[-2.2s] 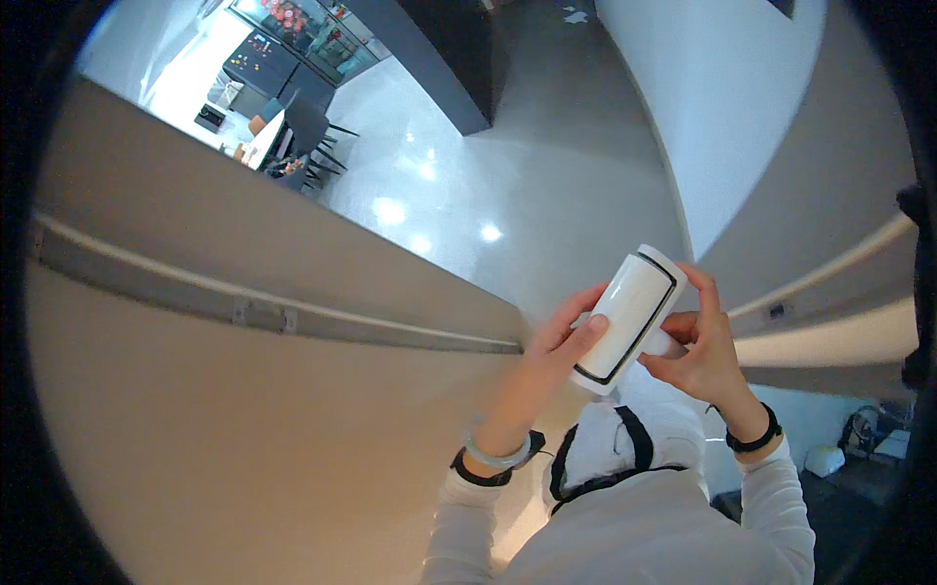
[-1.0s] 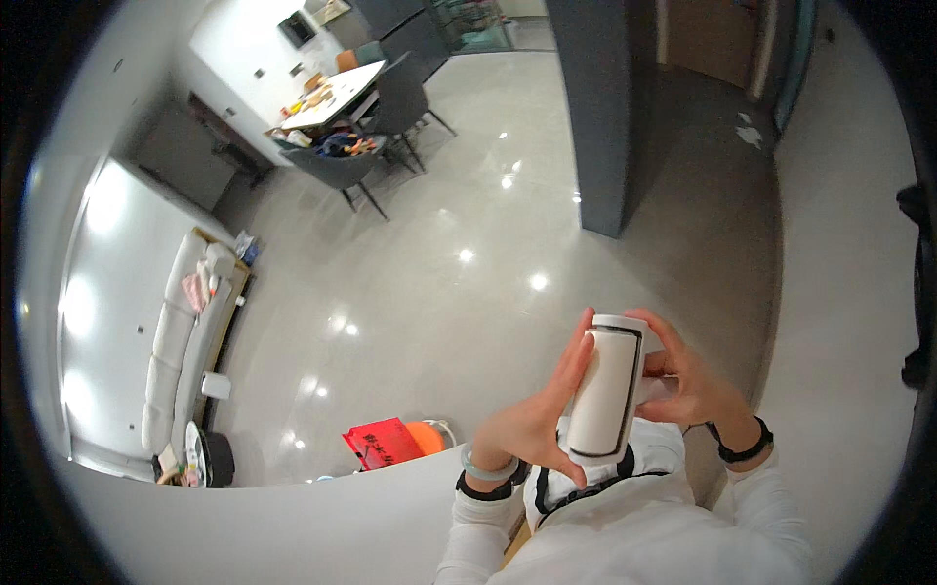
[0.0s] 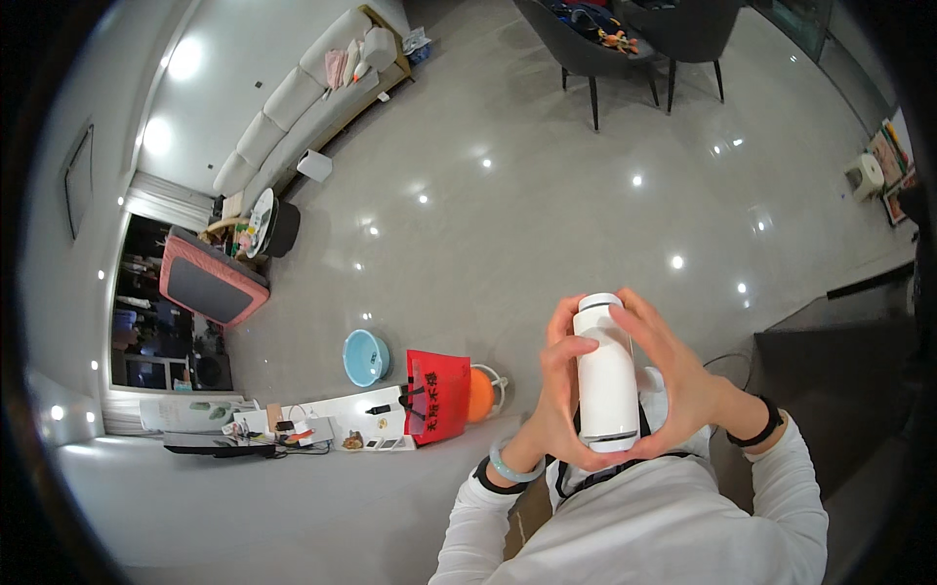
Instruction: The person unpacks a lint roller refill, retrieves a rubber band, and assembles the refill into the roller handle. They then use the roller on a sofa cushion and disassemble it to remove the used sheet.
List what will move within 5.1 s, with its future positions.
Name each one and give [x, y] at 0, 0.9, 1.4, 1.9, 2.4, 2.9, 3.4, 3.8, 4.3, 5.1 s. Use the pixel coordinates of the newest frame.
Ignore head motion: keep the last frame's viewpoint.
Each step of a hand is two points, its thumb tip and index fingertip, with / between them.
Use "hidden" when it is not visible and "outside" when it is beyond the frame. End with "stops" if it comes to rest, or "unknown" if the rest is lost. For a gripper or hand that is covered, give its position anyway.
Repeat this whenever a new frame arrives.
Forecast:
white lint roller: [606, 373] [351, 117] [321, 80] [302, 92] [271, 110] [267, 109] [268, 100] [266, 99] [257, 103] [258, 107]
left hand: [623, 454]/[591, 340] [328, 147]/[314, 137] [310, 102]/[305, 97] [293, 112]/[292, 107] [265, 126]/[263, 124] [258, 122]/[257, 119] [264, 102]/[263, 103] [265, 102]/[261, 107] [262, 109]/[253, 111] [263, 112]/[254, 117]
right hand: [618, 449]/[609, 317] [344, 125]/[357, 124] [317, 90]/[325, 83] [299, 102]/[305, 96] [269, 118]/[273, 113] [266, 116]/[269, 112] [269, 102]/[268, 102] [268, 97]/[266, 94] [260, 94]/[256, 95] [260, 97]/[257, 99]

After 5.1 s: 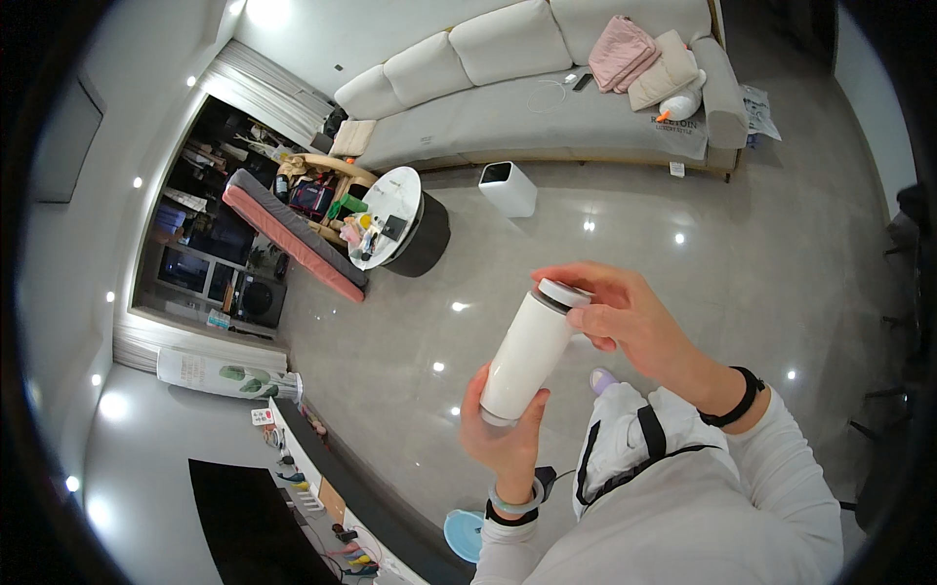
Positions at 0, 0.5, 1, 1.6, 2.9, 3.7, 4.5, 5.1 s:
white lint roller: [530, 352] [547, 353] [551, 348] [558, 346] [568, 327] [622, 315] [619, 312] [612, 312]
left hand: [543, 389]/[479, 369] [558, 388]/[496, 369] [561, 383]/[500, 366] [567, 380]/[509, 363] [557, 366]/[512, 339] [566, 354]/[563, 325] [558, 346]/[567, 325] [546, 339]/[569, 328]
right hand: [579, 321]/[540, 282] [602, 321]/[560, 283] [600, 313]/[561, 278] [608, 308]/[568, 272] [629, 309]/[590, 258] [623, 362]/[617, 295] [622, 357]/[618, 287] [613, 358]/[610, 297]

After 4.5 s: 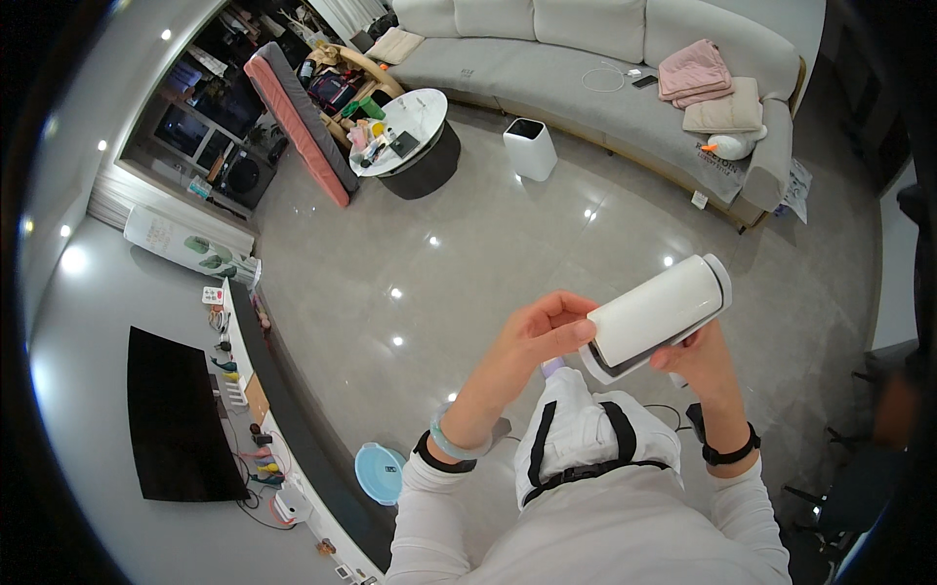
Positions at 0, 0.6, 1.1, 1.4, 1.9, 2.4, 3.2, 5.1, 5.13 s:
white lint roller: [656, 317] [651, 314] [634, 313] [640, 311] [601, 290] [545, 269] [426, 215] [451, 40] [451, 40]
left hand: [590, 329]/[598, 309] [580, 317]/[600, 313] [593, 374]/[580, 309] [567, 365]/[558, 313] [529, 315]/[530, 299] [496, 305]/[497, 240] [411, 272]/[421, 175] [428, 58]/[427, 50] [427, 57]/[427, 49]
right hand: [645, 362]/[655, 291] [638, 361]/[646, 298] [619, 360]/[631, 298] [617, 361]/[632, 301] [581, 333]/[597, 285] [536, 289]/[546, 271] [424, 252]/[460, 169] [442, 63]/[437, 37] [442, 63]/[436, 37]

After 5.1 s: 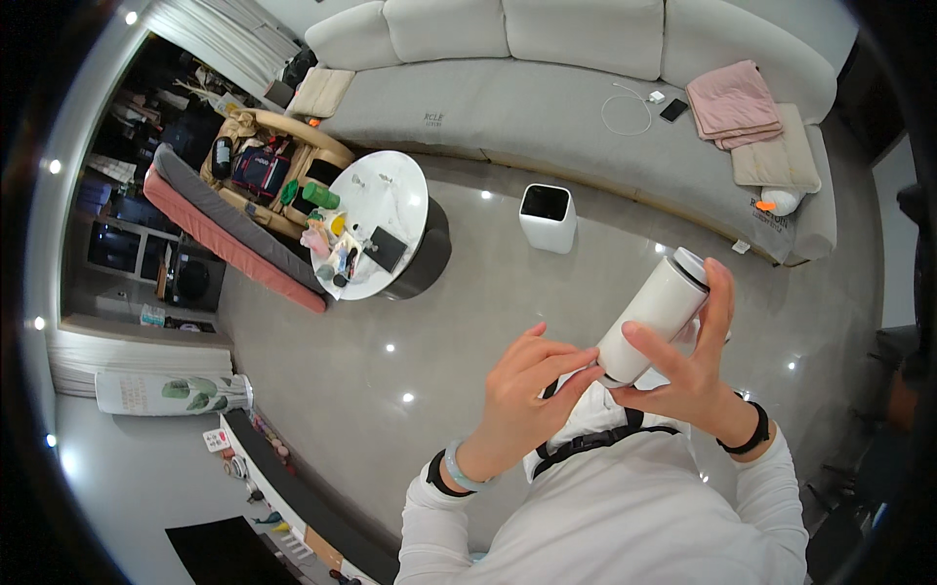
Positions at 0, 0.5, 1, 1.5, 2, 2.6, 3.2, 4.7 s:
white lint roller: [653, 317] [639, 292] [637, 274] [643, 261] [653, 262] [639, 269] [624, 307] [604, 347]
left hand: [594, 370]/[595, 356] [580, 333]/[583, 323] [582, 313]/[588, 304] [591, 303]/[594, 295] [594, 298]/[600, 289] [585, 308]/[591, 304] [582, 358]/[595, 343] [557, 381]/[575, 376]
right hand: [623, 370]/[631, 332] [620, 345]/[608, 308] [622, 332]/[610, 286] [629, 317]/[617, 269] [634, 317]/[628, 266] [626, 324]/[612, 275] [618, 393]/[609, 306] [601, 423]/[582, 340]

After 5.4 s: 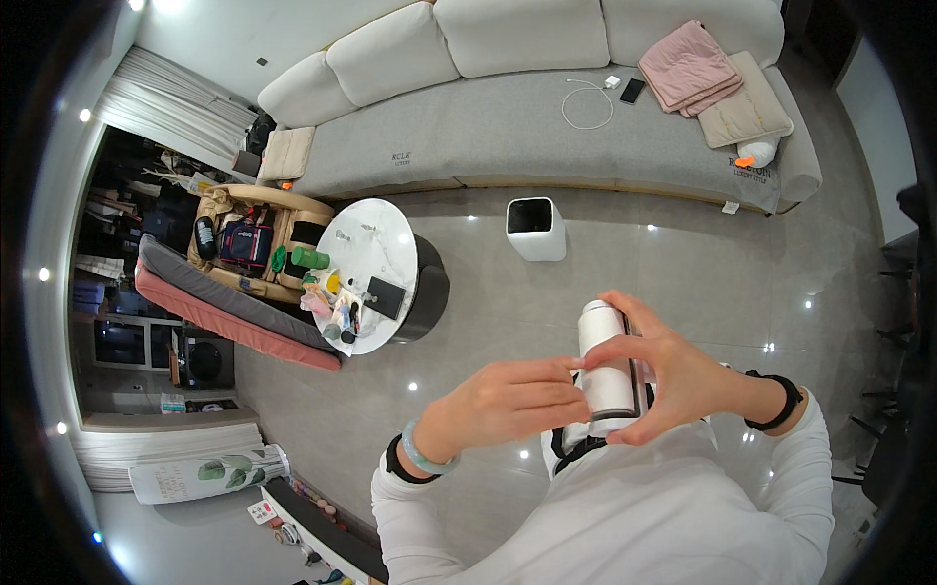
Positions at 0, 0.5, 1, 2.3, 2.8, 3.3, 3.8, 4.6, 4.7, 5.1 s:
white lint roller: [609, 366] [630, 301] [620, 288] [638, 304] [640, 313] [643, 332] [641, 360] [614, 309] [616, 287] [586, 192]
white lint roller sheet: hidden hidden hidden hidden hidden [592, 340] [588, 331] [520, 301] [508, 296] [485, 267]
left hand: [565, 414]/[584, 404] [571, 356]/[573, 344] [565, 347]/[569, 340] [573, 346]/[572, 345] [577, 355]/[574, 348] [542, 328]/[539, 329] [494, 315]/[491, 317] [429, 298]/[427, 304] [433, 293]/[431, 298] [475, 234]/[475, 235]
right hand: [618, 442]/[588, 368] [611, 359]/[601, 318] [605, 337]/[589, 305] [618, 356]/[610, 320] [621, 367]/[612, 330] [620, 394]/[647, 337] [624, 429]/[658, 354] [644, 311]/[616, 265] [644, 281]/[618, 250] [593, 173]/[591, 186]

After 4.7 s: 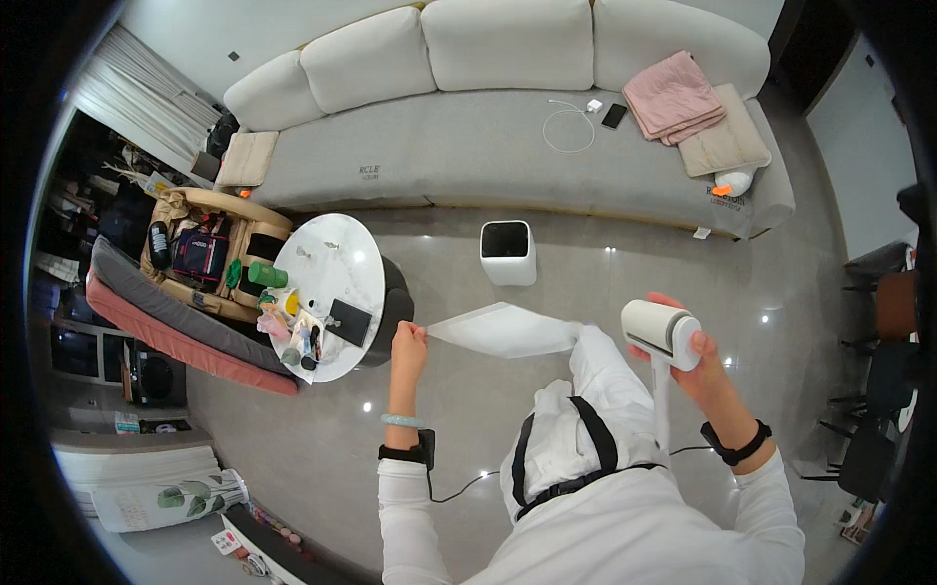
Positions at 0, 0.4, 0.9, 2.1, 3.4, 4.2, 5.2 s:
white lint roller: [660, 335] [602, 226] [565, 165] [526, 133] [527, 134] [525, 137] [513, 113]
white lint roller sheet: [504, 331] [468, 296] [498, 233] [507, 247] hidden hidden hidden
white trash bin with black liner: [508, 252] [508, 252] [508, 252] [508, 243] [450, 284] [459, 143] [459, 143]
left hand: [421, 328]/[419, 333] [458, 259]/[457, 261] [490, 224]/[488, 224] [500, 258]/[501, 257] [443, 302]/[442, 312] [516, 134]/[514, 128] [497, 101]/[505, 111]
right hand: [700, 333]/[653, 293] [615, 208]/[600, 218] [567, 147]/[569, 173] [537, 123]/[533, 135] [533, 155]/[541, 156] [528, 155]/[535, 155] [521, 121]/[522, 125]

